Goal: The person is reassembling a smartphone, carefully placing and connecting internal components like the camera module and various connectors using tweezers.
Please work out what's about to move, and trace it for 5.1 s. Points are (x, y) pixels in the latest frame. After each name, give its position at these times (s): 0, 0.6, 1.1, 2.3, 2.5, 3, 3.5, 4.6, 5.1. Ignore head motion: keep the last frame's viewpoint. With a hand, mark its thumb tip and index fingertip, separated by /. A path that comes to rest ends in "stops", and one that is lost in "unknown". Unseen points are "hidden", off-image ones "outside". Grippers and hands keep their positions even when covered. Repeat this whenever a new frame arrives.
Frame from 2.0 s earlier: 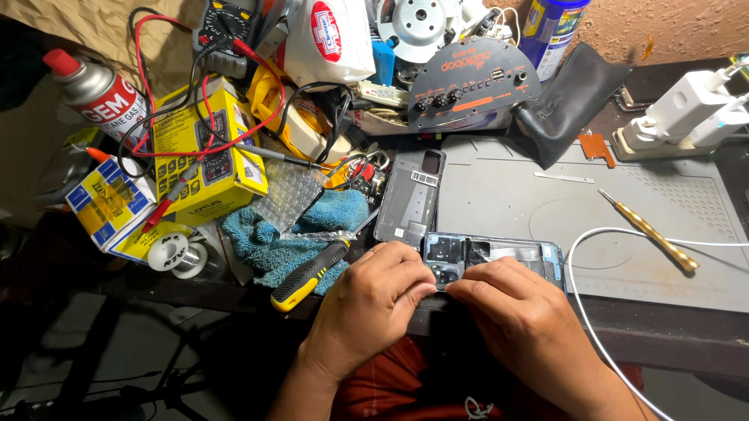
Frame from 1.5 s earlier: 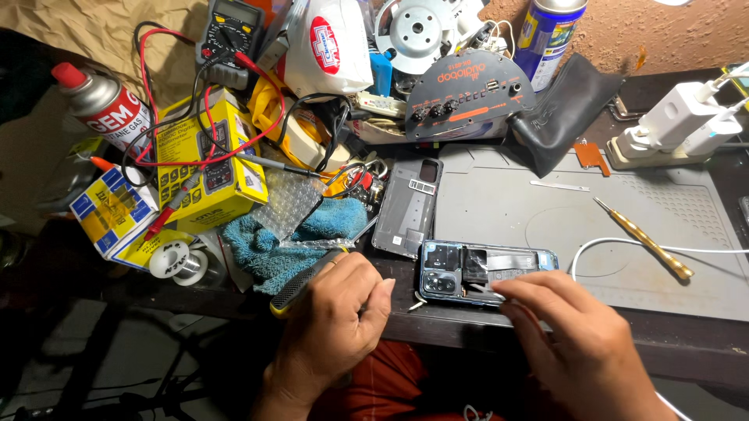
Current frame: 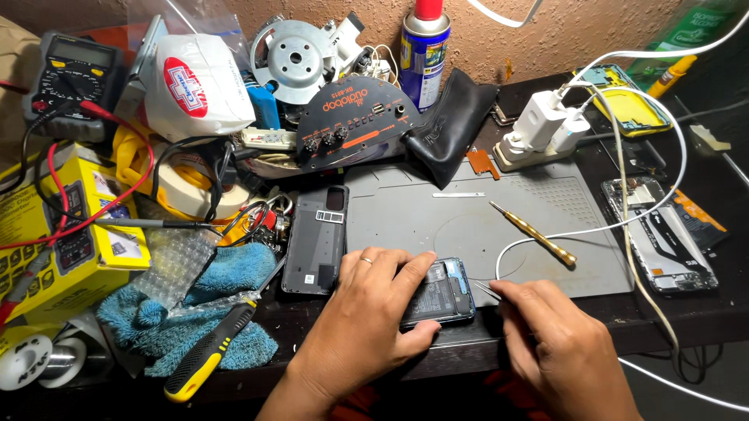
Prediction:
metal tweezers: (496, 295) (490, 287) (474, 282) (458, 272) (461, 270) (475, 272) (468, 280) (458, 271) (467, 280)
left hand: (433, 326)/(430, 259) (434, 316)/(424, 253) (437, 310)/(417, 272) (437, 313)/(422, 264) (438, 312)/(423, 265) (437, 313)/(419, 271) stops
right hand: (507, 314)/(493, 282) (501, 305)/(486, 279) (480, 299)/(475, 279) (468, 287)/(459, 271) (469, 282)/(459, 266) (483, 286)/(471, 265) (473, 294)/(472, 282) (467, 279)/(465, 273) (472, 289)/(472, 282)

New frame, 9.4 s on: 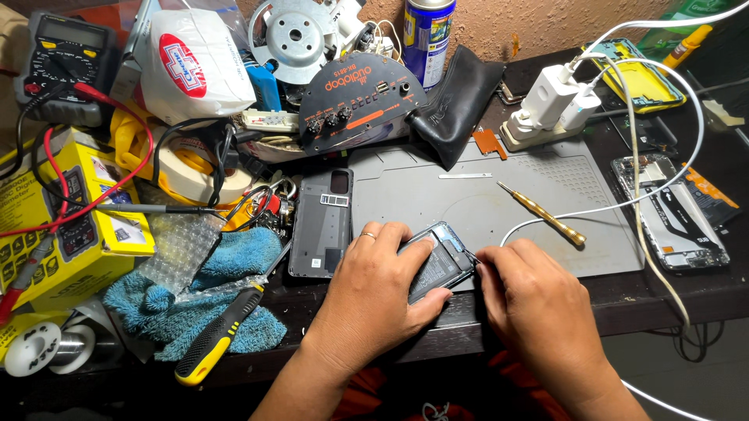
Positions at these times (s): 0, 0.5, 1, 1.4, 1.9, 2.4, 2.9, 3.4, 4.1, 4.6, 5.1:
metal tweezers: (476, 260) (474, 256) (485, 263) (479, 282) (493, 297) (524, 279) (505, 274) (511, 281) (529, 288) (507, 287) (510, 291)
left hand: (446, 295)/(427, 253) (446, 295)/(427, 253) (448, 295)/(431, 247) (461, 278)/(461, 281) (467, 279)/(455, 286) (414, 174)/(376, 182) (477, 252)/(471, 265) (487, 262)/(476, 272) (432, 233)/(422, 242) (491, 286)/(491, 283) (496, 277)/(506, 284)
right hand: (483, 269)/(484, 263) (481, 262)/(476, 258) (495, 247)/(467, 251) (484, 280)/(467, 272) (500, 297)/(477, 288) (524, 263)/(496, 253) (509, 275)/(490, 262) (517, 289)/(497, 274) (536, 281)/(503, 274) (521, 288)/(485, 292) (523, 296)/(494, 293)

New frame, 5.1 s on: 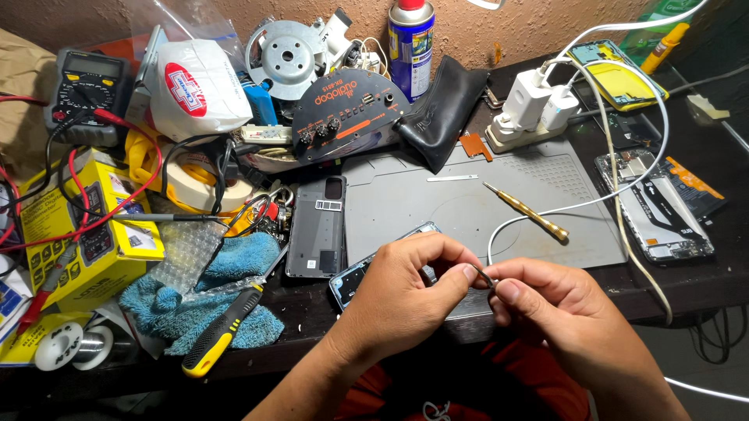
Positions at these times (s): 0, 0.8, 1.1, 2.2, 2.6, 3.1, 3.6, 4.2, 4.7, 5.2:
metal tweezers: (491, 283) (496, 266) (491, 265) (476, 261) (473, 261) (475, 266) (478, 266) (479, 263) (479, 263) (482, 274)
left hand: (470, 267)/(481, 273) (361, 234)/(384, 198) (399, 230)/(383, 239) (422, 295)/(403, 262) (422, 295)/(403, 262) (428, 302)/(405, 262) (468, 288)/(457, 267) (408, 218)/(382, 235) (368, 243)/(380, 227) (409, 306)/(406, 249)
right hand: (503, 287)/(477, 286) (503, 280)/(492, 262) (493, 281)/(483, 261) (494, 269)/(479, 261) (494, 267)/(479, 262) (490, 274)/(478, 264) (496, 273)/(480, 266) (495, 275)/(483, 262) (494, 274)/(481, 261) (499, 282)/(484, 270)

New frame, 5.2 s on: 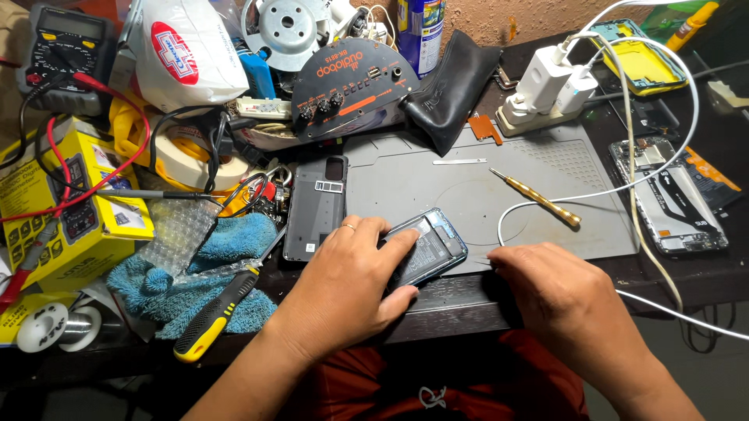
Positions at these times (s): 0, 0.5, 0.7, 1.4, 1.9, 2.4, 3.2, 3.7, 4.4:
opened blue smartphone: (404, 256) (433, 241) stops
metal tweezers: (490, 262) (539, 250) (519, 264) (504, 263) (497, 261) (494, 262) (493, 263) (494, 264) (514, 265)
left hand: (413, 293)/(412, 235) (436, 275)/(461, 211) (434, 272)/(458, 215) (435, 276)/(447, 218) (434, 276)/(447, 220) (434, 278)/(447, 221) (434, 276)/(447, 221) (480, 256)/(462, 268) (479, 257)/(466, 264)
right hand: (508, 271)/(493, 259) (545, 264)/(537, 246) (536, 270)/(522, 255) (527, 274)/(508, 264) (518, 270)/(500, 263) (513, 270)/(496, 263) (512, 265)/(498, 264) (518, 267)/(501, 265) (534, 273)/(522, 265)

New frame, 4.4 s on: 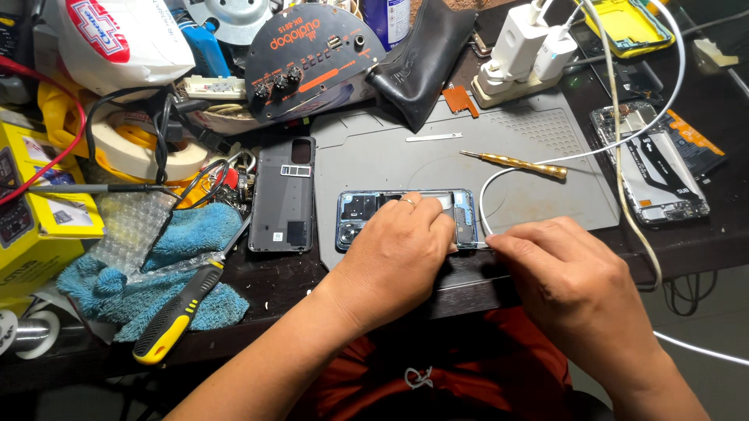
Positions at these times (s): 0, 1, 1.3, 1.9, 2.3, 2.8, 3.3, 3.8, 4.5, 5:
metal tweezers: (483, 244) (464, 245) (458, 245) (454, 246) (454, 245) (459, 245) (448, 245) (448, 245) (456, 242) (454, 240)
left hand: (450, 237)/(437, 245) (439, 232)/(431, 235) (438, 234)/(432, 237) (432, 232)/(421, 239) (434, 246)/(424, 250) (423, 238)/(415, 250) (417, 235)/(415, 244) (420, 239)/(414, 245) (353, 186)/(318, 215) (323, 192)/(326, 165)
right hand: (504, 252)/(492, 245) (490, 248)/(473, 243) (478, 250)/(465, 243) (476, 248)/(461, 244) (480, 245)/(464, 244) (486, 248)/(469, 242) (474, 249)/(454, 244) (469, 246)/(458, 245) (476, 246)/(463, 237) (474, 246)/(459, 238)

